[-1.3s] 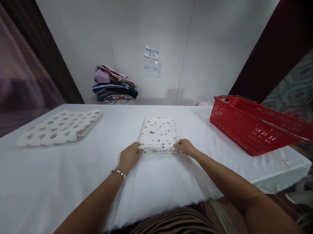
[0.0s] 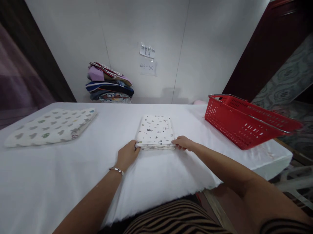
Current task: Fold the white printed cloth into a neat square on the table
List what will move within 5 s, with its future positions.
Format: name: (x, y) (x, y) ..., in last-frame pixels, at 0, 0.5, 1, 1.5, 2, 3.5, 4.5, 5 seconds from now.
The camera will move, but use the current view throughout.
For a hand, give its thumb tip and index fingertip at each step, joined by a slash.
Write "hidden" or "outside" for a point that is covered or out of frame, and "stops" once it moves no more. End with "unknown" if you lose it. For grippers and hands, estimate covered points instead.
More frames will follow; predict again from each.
left hand: (138, 147)/(137, 145) (136, 147)/(137, 140) (134, 146)/(137, 142) (133, 148)/(137, 143) (144, 157)/(146, 156) (152, 153)/(156, 147) (158, 152)/(158, 150) (156, 143)/(156, 143)
right hand: (171, 142)/(176, 144) (170, 140)/(174, 142) (168, 145)/(172, 147) (167, 147)/(171, 149) (177, 144)/(180, 142) (170, 151)/(164, 148) (172, 144)/(169, 145) (166, 138)/(162, 138)

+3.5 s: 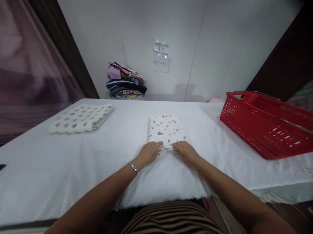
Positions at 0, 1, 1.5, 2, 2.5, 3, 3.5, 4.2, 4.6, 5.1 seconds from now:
left hand: (158, 150)/(162, 145) (163, 150)/(163, 148) (162, 141)/(162, 141) (161, 129)/(158, 124) (160, 121)/(155, 117) (163, 141)/(162, 135) (165, 151)/(166, 151) stops
right hand: (176, 151)/(170, 147) (179, 143)/(175, 144) (173, 137)/(169, 136) (165, 126)/(168, 120) (167, 121)/(170, 117) (172, 140)/(170, 133) (180, 149)/(177, 149) (181, 150)/(177, 149) stops

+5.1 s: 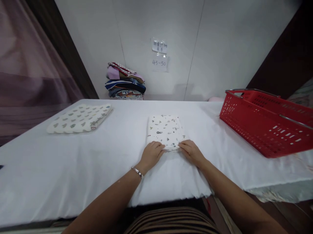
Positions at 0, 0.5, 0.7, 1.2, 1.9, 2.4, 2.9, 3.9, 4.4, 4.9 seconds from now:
right hand: (181, 149)/(177, 146) (180, 149)/(177, 147) (179, 146)/(177, 144) (179, 148)/(175, 148) (181, 151)/(175, 148) (181, 150)/(175, 145) (159, 142)/(155, 135) (148, 127)/(148, 120) (157, 120)/(159, 115) (162, 125)/(164, 119)

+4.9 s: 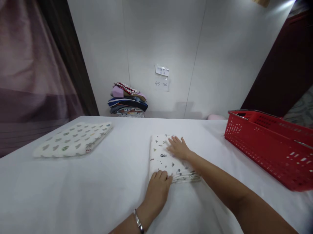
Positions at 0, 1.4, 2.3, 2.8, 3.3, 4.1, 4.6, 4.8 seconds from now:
left hand: (169, 183)/(171, 181) (165, 178)/(165, 171) (171, 172)/(168, 162) (171, 170)/(167, 160) (169, 165)/(164, 155) (165, 143)/(160, 138) stops

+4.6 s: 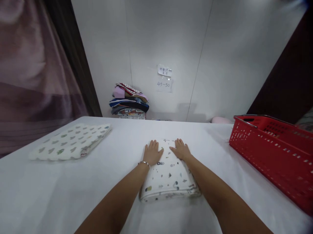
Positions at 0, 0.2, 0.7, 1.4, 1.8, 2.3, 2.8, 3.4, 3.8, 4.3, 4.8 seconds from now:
left hand: (162, 150)/(159, 143) (163, 149)/(159, 143) (170, 176)/(168, 163) (191, 195)/(190, 194) (197, 186)/(195, 190) (200, 191)/(196, 189) (197, 189)/(197, 192) (198, 187)/(197, 191) (198, 188)/(196, 191) (197, 186)/(196, 188) (199, 190)/(199, 189)
right hand: (171, 147)/(175, 141) (172, 147)/(176, 141) (177, 179)/(179, 164) (205, 192)/(204, 195) (203, 194)/(201, 194) (207, 192)/(203, 192) (204, 197)/(202, 198) (204, 193)/(200, 192) (207, 192)/(203, 191) (206, 192)/(204, 194) (204, 192)/(203, 194)

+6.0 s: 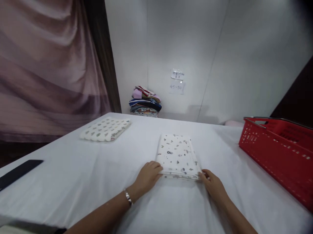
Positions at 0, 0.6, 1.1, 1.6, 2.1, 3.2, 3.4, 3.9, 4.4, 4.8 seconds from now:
white cloth with small colorful prints: (177, 155) (177, 155) (170, 157) stops
left hand: (162, 174)/(164, 173) (162, 166)/(159, 157) (146, 158)/(146, 152) (181, 192)/(182, 174) (176, 190)/(181, 174) (180, 195)/(182, 176) (181, 198)/(182, 177) (148, 178)/(153, 169) (147, 166)/(150, 165) (146, 166)/(149, 167)
right hand: (200, 172)/(200, 173) (199, 172)/(202, 177) (176, 182)/(182, 191) (190, 169)/(192, 175) (191, 141)/(193, 145) (174, 150)/(173, 145) (169, 160)/(168, 153) (169, 160)/(168, 154) (160, 174)/(160, 175) (160, 174)/(160, 178)

